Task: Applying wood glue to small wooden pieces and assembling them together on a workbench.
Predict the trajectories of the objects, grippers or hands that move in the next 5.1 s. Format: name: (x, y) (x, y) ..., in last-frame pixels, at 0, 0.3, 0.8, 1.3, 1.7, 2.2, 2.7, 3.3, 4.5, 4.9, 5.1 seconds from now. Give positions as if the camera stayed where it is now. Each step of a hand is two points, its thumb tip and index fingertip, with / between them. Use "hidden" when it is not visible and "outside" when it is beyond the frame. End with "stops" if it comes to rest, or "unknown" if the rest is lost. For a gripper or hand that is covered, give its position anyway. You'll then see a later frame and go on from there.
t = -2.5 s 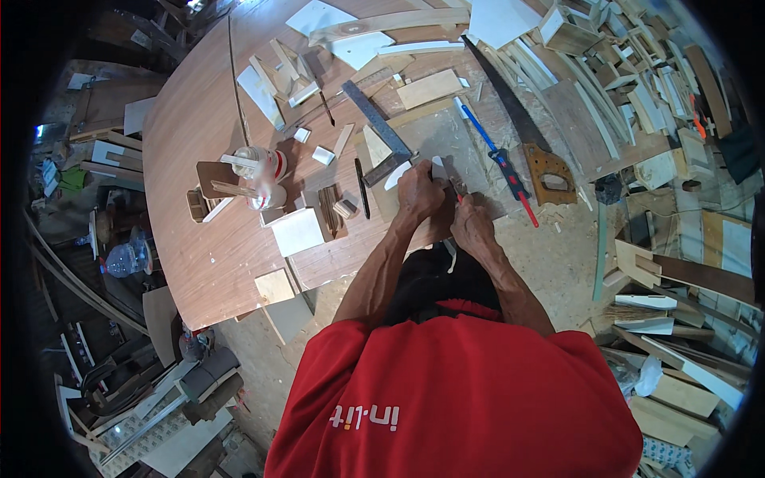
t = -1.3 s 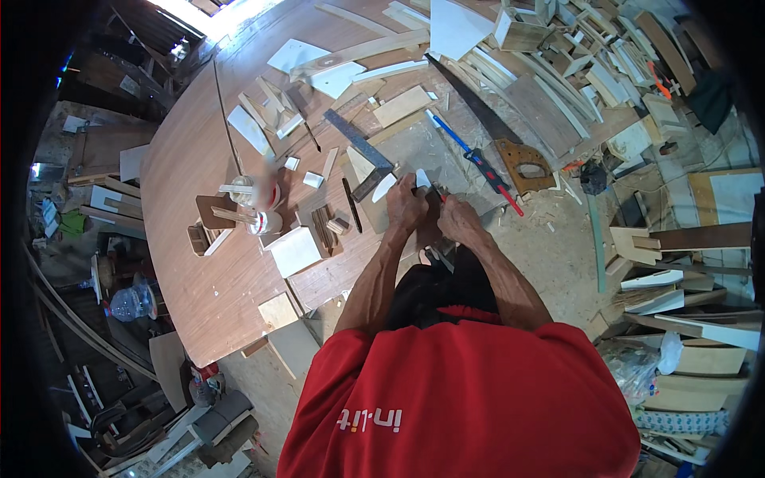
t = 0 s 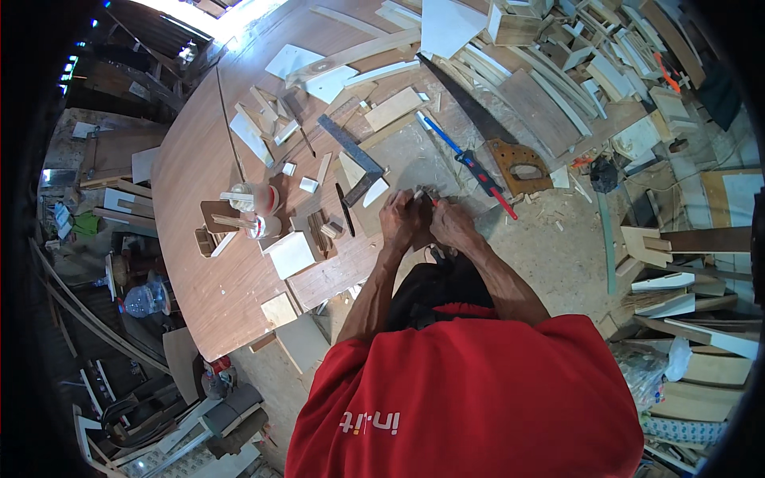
small wooden piece with white face: (420, 195) (415, 194) (403, 187) (425, 197) (426, 205) (405, 194) (397, 192) (433, 172) (450, 137) (445, 130) (441, 127)
red utility knife: (435, 203) (434, 204) (437, 207) (455, 196) (452, 191) (445, 184) (414, 156) stops
rectangular sanding board: (538, 111) (538, 111) (538, 111) (538, 111) (538, 111) (538, 111) (538, 111) (539, 107) (492, 144) (470, 136) (465, 134)
left hand: (418, 202)/(412, 199) (414, 201)/(409, 199) (405, 195)/(401, 194) (416, 203)/(417, 196) (415, 206)/(414, 199) (417, 201)/(397, 189) (407, 198)/(395, 194) (433, 171)/(433, 172) (445, 134)/(440, 131) (445, 127)/(440, 119) (440, 122)/(438, 115)
right hand: (438, 215)/(445, 213) (439, 216)/(444, 214) (439, 215)/(445, 216) (438, 181)/(436, 195) (435, 187)/(438, 195) (440, 169)/(433, 184) (415, 168)/(420, 154) (532, 129)/(553, 103) (507, 134)/(499, 129) (476, 136)/(466, 155) (469, 128)/(462, 145)

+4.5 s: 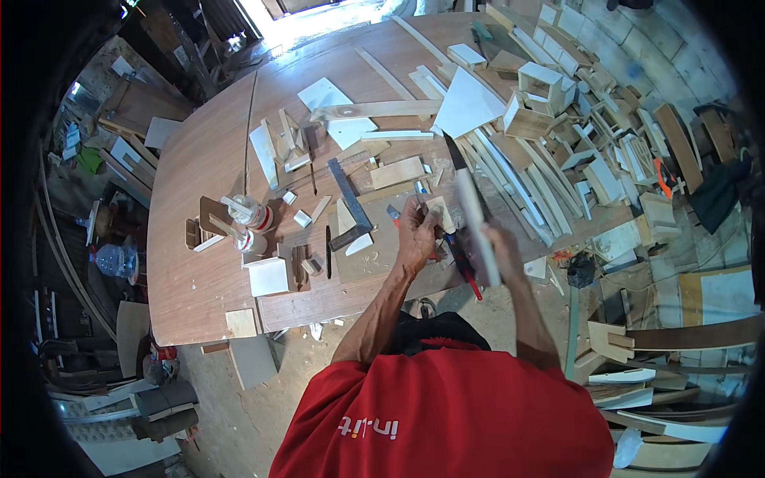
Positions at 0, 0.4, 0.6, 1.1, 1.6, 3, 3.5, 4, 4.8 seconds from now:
small wooden piece with white face: (440, 213) (437, 205) (435, 202) (436, 214) (394, 210) (379, 230) (377, 230) (378, 231) (290, 277)
rectangular sanding board: (476, 227) (456, 217) (453, 214) (457, 190) (504, 204) stops
left hand: (436, 209)/(432, 205) (438, 202)/(436, 195) (434, 197)/(435, 190) (435, 203)/(434, 198) (393, 205)/(395, 200) (385, 231)/(386, 228) (377, 235)/(376, 228) (384, 236)/(387, 234) (291, 279)/(287, 276)
right hand: (491, 221)/(486, 214) (463, 217)/(450, 232) (459, 209)/(448, 222) (462, 189)/(468, 176) (497, 216)/(509, 193) (399, 242)/(398, 237) (397, 253)/(410, 235) (393, 233)/(386, 222) (395, 246)/(396, 241)

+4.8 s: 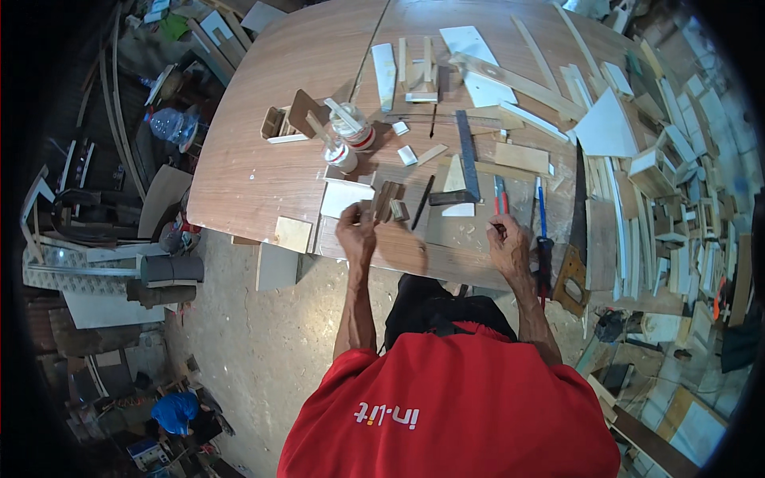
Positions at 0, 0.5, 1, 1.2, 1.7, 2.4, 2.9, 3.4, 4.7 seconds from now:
small wooden piece with white face: (365, 209) (325, 195) (329, 194) (330, 194) (334, 194) (329, 194) (328, 195) (320, 198) (319, 197)
left hand: (366, 212)/(361, 206) (331, 198)/(329, 196) (337, 194)/(335, 191) (336, 192)/(335, 190) (339, 196)/(335, 192) (334, 194)/(333, 194) (332, 188)/(335, 194) (316, 187)/(328, 189) (315, 194)/(315, 194)
right hand: (489, 228)/(492, 223) (384, 198)/(384, 192) (365, 194)/(350, 181) (368, 192)/(350, 181) (365, 192)/(348, 184) (360, 191)/(345, 185) (360, 192)/(343, 185) (358, 191)/(344, 185) (361, 133)/(383, 133)

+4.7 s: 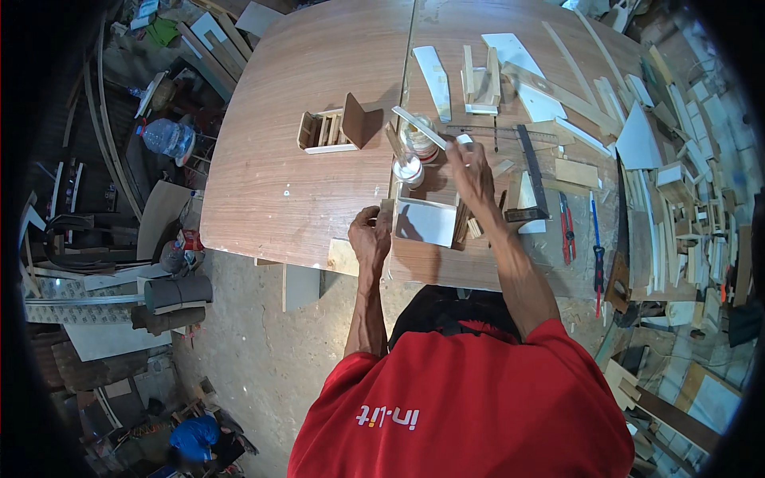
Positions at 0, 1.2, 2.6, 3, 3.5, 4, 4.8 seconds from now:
small wooden piece with white face: (386, 214) (380, 211) (408, 190) (410, 190) (414, 193) (406, 196) (389, 212)
wooden glue applicator stick: (422, 129) (427, 164) (450, 187) (458, 195) (462, 192) (442, 203) (426, 165)
left hand: (384, 211)/(379, 211) (376, 214)/(374, 208) (405, 196)/(403, 188) (405, 196)/(404, 188) (410, 199)/(408, 190) (404, 202)/(403, 194) (384, 216)/(384, 211)
right hand: (447, 149)/(460, 148) (440, 164)/(445, 168) (482, 214)/(484, 203) (497, 202)/(495, 209) (501, 193)/(505, 202) (480, 220)/(477, 211) (437, 165)/(441, 167)

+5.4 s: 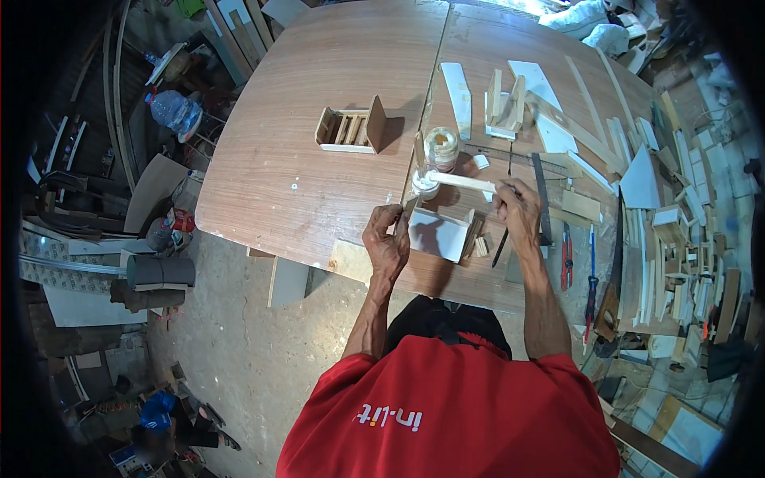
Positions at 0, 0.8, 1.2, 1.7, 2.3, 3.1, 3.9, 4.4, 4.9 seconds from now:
small wooden piece with white face: (408, 210) (417, 204) (418, 205) (419, 205) (429, 212) (426, 210) (401, 216) (397, 215) (409, 205)
wooden glue applicator stick: (461, 182) (459, 206) (462, 204) (460, 209) (470, 213) (465, 219) (447, 176) (446, 176) (463, 194)
left hand: (403, 215)/(402, 208) (412, 212)/(412, 205) (414, 212)/(413, 205) (414, 212)/(413, 207) (419, 210)/(426, 210) (417, 209)/(422, 208) (394, 217)/(397, 216) (390, 218)/(393, 216) (400, 207)/(407, 207)
right hand: (498, 187)/(492, 191) (487, 226)/(487, 218) (489, 230)/(490, 218) (491, 233)/(490, 221) (503, 223)/(499, 225) (494, 248)/(491, 236) (458, 177)/(456, 172) (455, 170)/(457, 170) (498, 199)/(491, 200)

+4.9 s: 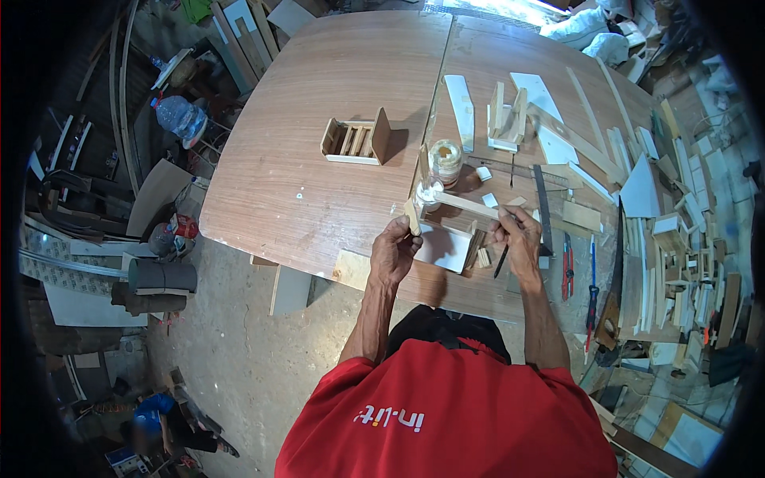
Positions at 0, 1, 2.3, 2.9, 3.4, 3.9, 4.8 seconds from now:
small wooden piece with white face: (412, 216) (422, 219) (419, 214) (430, 220) (405, 229) stops
wooden glue applicator stick: (466, 206) (463, 225) (474, 243) (468, 228) (492, 244) (495, 249) (493, 250)
left hand: (404, 218)/(411, 218) (415, 219)/(421, 218) (412, 216)/(417, 215) (421, 218)/(428, 218) (403, 232)/(401, 229) (407, 235)/(404, 230) (411, 237)/(405, 226)
right hand: (500, 210)/(493, 211) (497, 242)/(493, 231) (502, 267)/(500, 254) (497, 254)/(495, 242) (516, 268)/(516, 257) stops

